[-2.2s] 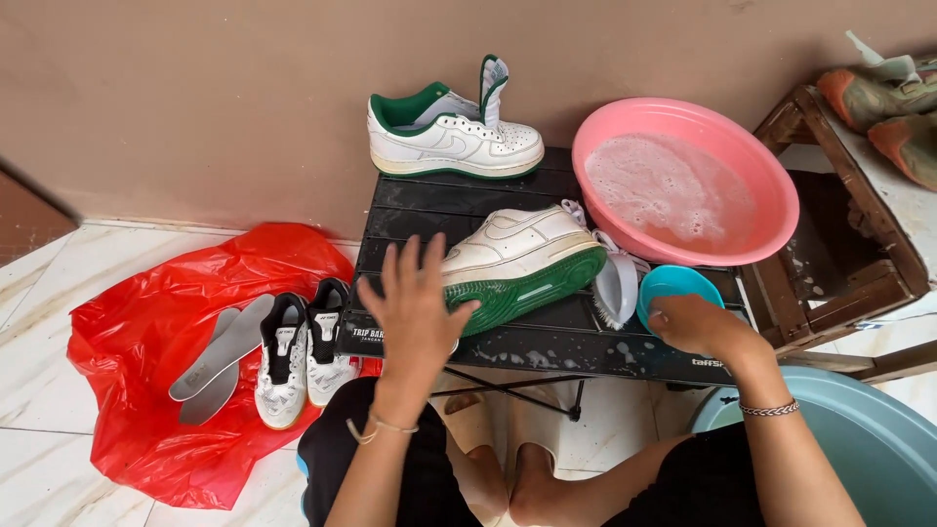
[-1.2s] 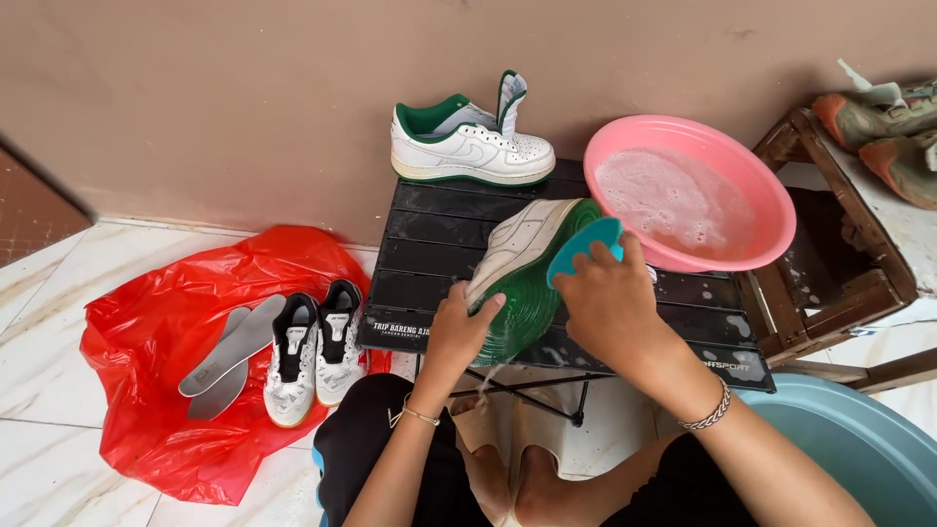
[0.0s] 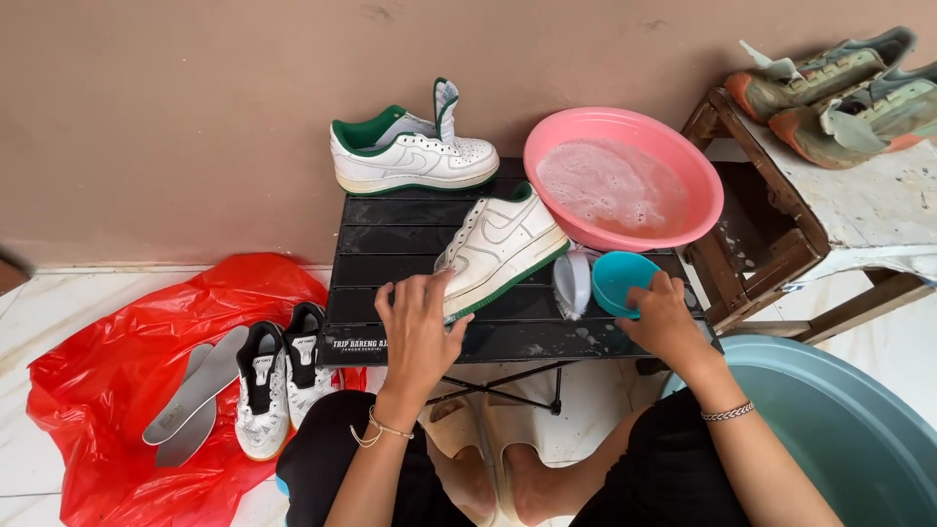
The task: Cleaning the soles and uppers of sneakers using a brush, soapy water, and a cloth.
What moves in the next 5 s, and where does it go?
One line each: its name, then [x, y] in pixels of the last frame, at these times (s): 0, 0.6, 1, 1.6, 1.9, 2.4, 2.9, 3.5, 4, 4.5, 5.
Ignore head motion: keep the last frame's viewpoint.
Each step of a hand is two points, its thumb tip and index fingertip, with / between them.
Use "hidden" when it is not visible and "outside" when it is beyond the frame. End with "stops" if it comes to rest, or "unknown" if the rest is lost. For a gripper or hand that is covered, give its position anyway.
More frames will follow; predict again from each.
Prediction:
white and green sneaker: [499, 252] [487, 256] [489, 261] [497, 268] [500, 273] [499, 278] [486, 272] [491, 278] stops
grey-white scrub brush: [571, 283] [571, 283] [571, 283] [613, 215] [616, 197] [606, 194] [543, 230] [507, 240] [491, 241] [472, 251] [490, 226]
left hand: [468, 320]/[450, 274] [448, 333]/[451, 296] [484, 333]/[449, 275] [504, 292]/[454, 265] [501, 250]/[507, 228] [496, 241]/[504, 219] [508, 233]/[505, 218] [474, 236]/[482, 234] [480, 266]/[497, 249] [476, 273]/[490, 245] [480, 261]/[495, 232]
right hand: [625, 322]/[633, 310] [634, 318]/[652, 303] [592, 288]/[562, 260] [601, 193]/[606, 196] [593, 196]/[606, 191] [602, 143]/[610, 170] [533, 223]/[549, 219] [497, 246]/[511, 243] [477, 246]/[489, 246] [459, 257]/[473, 257] [474, 233]/[491, 226]

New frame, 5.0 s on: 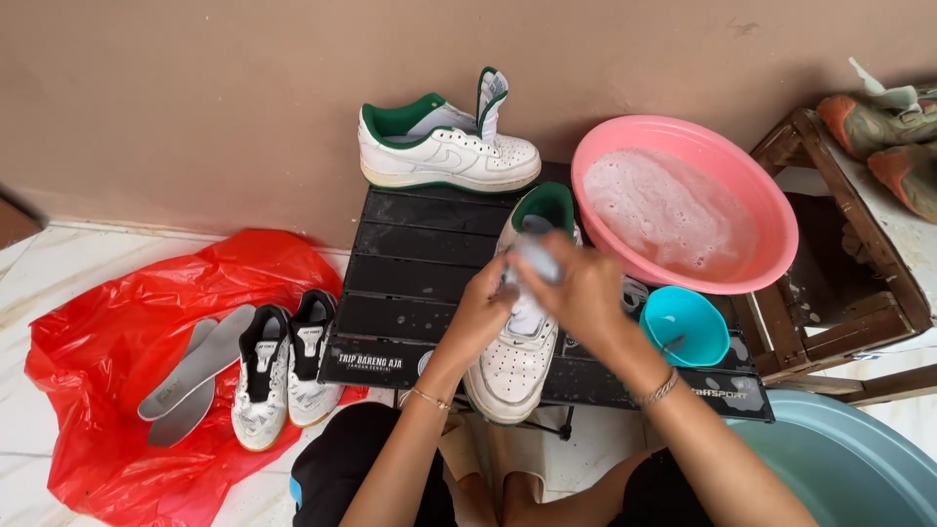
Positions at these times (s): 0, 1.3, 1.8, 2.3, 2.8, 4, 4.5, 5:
grey-white scrub brush: [533, 258] [542, 256] [516, 278] [562, 245] [520, 294] [606, 251] [566, 257] [531, 299]
left hand: [512, 288]/[533, 257] [510, 297]/[525, 260] [523, 286]/[531, 257] [539, 294]/[530, 256] [545, 299]/[539, 258] [544, 278]/[542, 260] [517, 268]/[524, 261] [511, 273]/[520, 265]
right hand: [512, 262]/[532, 255] [531, 269]/[540, 252] [495, 283]/[510, 285] [545, 247]/[556, 251] [496, 303]/[512, 302] [589, 245]/[603, 254] [552, 249]/[566, 254] [514, 300]/[527, 296]

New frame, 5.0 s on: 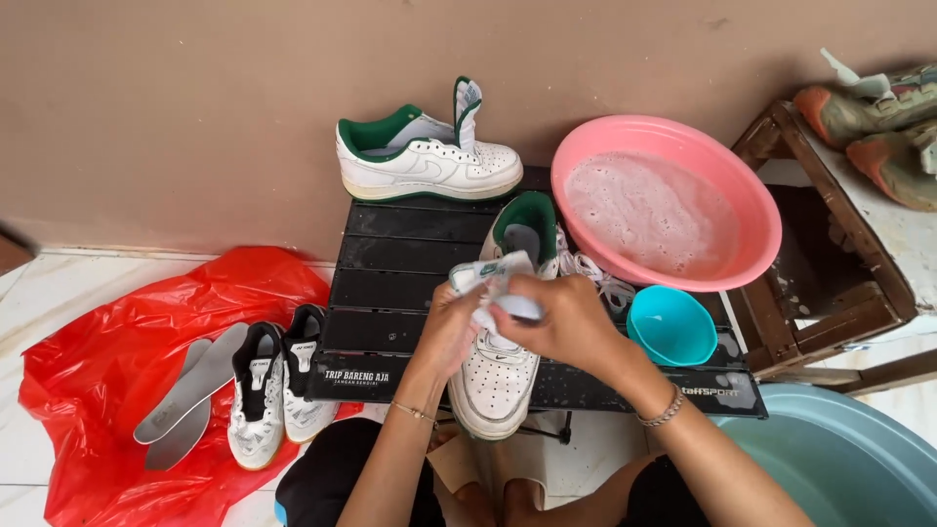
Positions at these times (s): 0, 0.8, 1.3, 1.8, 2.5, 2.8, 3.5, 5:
grey-white scrub brush: [509, 309] [531, 272] [533, 267] [503, 310] [527, 264] [530, 276] [524, 270] [512, 316]
left hand: [493, 282]/[502, 273] [506, 288]/[511, 276] [513, 322]/[518, 310] [514, 318]/[522, 297] [519, 323]/[525, 300] [514, 320]/[521, 286] [500, 275]/[511, 275] [482, 261]/[499, 245]
right hand: [493, 310]/[505, 306] [509, 270]/[523, 276] [520, 273]/[532, 267] [478, 327]/[489, 320] [515, 268]/[525, 268] [512, 281]/[522, 285] [515, 270]/[525, 275] [506, 326]/[507, 319]

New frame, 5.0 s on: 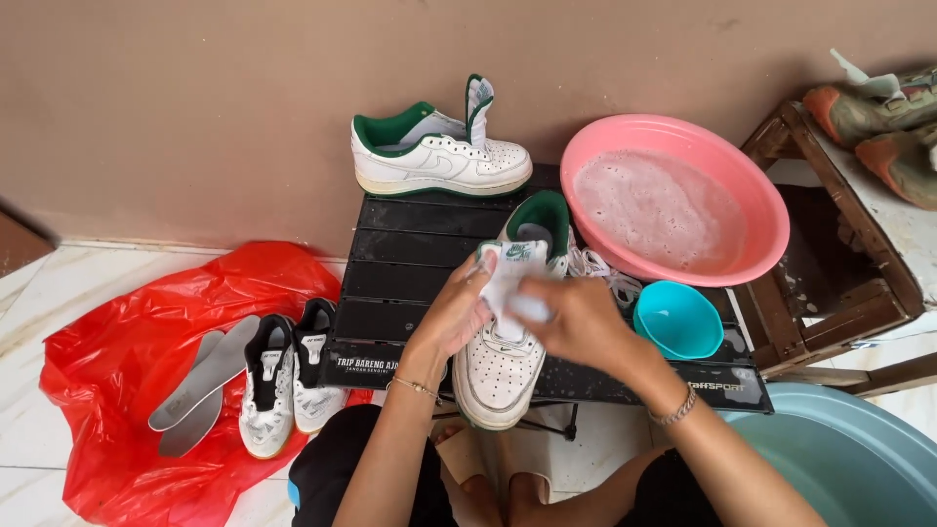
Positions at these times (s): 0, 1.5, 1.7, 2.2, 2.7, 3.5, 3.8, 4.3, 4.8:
grey-white scrub brush: [523, 307] [542, 248] [512, 296] [538, 268] [552, 259] [620, 223] [649, 234] [545, 249] [556, 260]
left hand: [494, 254]/[510, 240] [485, 254]/[500, 264] [477, 256]/[507, 263] [484, 259]/[500, 261] [485, 260]/[503, 263] [522, 282]/[522, 266] [508, 273]/[503, 259] [532, 295]/[525, 274] [528, 299]/[529, 274]
right hand: [517, 317]/[518, 310] [531, 256]/[539, 253] [499, 309]/[496, 305] [519, 272]/[529, 267] [539, 269]/[551, 264] [601, 228]/[617, 223] [642, 242]/[653, 230] [525, 245]/[544, 247] [538, 265]/[551, 264]

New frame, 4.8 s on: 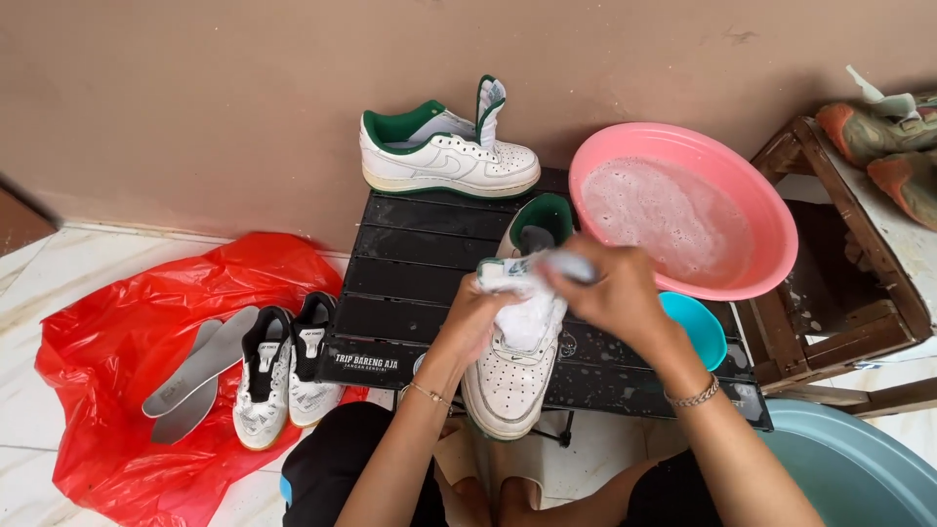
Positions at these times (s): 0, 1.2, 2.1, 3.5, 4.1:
grey-white scrub brush: [564, 265] [548, 282] [543, 284] [563, 257] [524, 352]
left hand: [532, 303]/[534, 278] [521, 303]/[519, 278] [521, 302]/[523, 277] [528, 276]/[538, 271] [516, 259]/[506, 262]
right hand: [546, 270]/[559, 269] [523, 292]/[535, 282] [522, 297]/[526, 284] [548, 255]/[556, 264] [510, 360]/[518, 362]

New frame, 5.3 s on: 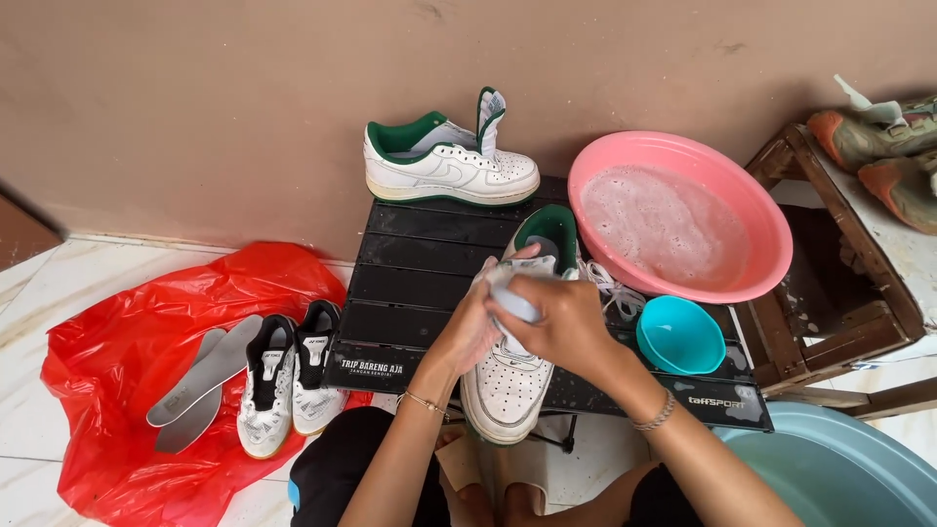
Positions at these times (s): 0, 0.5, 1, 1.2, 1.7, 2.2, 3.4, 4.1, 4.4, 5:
white and green sneaker: [520, 326] [519, 326] [522, 325] [525, 326] [521, 326] [520, 326] [530, 327] [524, 305] [532, 303] [524, 305]
grey-white scrub brush: [511, 299] [546, 258] [535, 300] [595, 251] [571, 261] [552, 292] [552, 265] [664, 248] [643, 243] [540, 344]
left hand: [497, 257]/[530, 243] [518, 272]/[538, 266] [522, 267]/[547, 260] [520, 264]/[551, 266] [508, 295]/[503, 281] [516, 293]/[519, 284] [530, 297]/[536, 278] [531, 269]/[530, 252] [526, 342]/[537, 323] [507, 337]/[512, 326]
right hand: [492, 300]/[505, 308] [534, 259]/[545, 266] [513, 310]/[524, 310] [574, 251]/[587, 256] [553, 254]/[566, 267] [535, 305]/[542, 295] [537, 270]/[550, 262] [651, 250]/[668, 245] [626, 241]/[637, 234] [535, 358]/[543, 348]

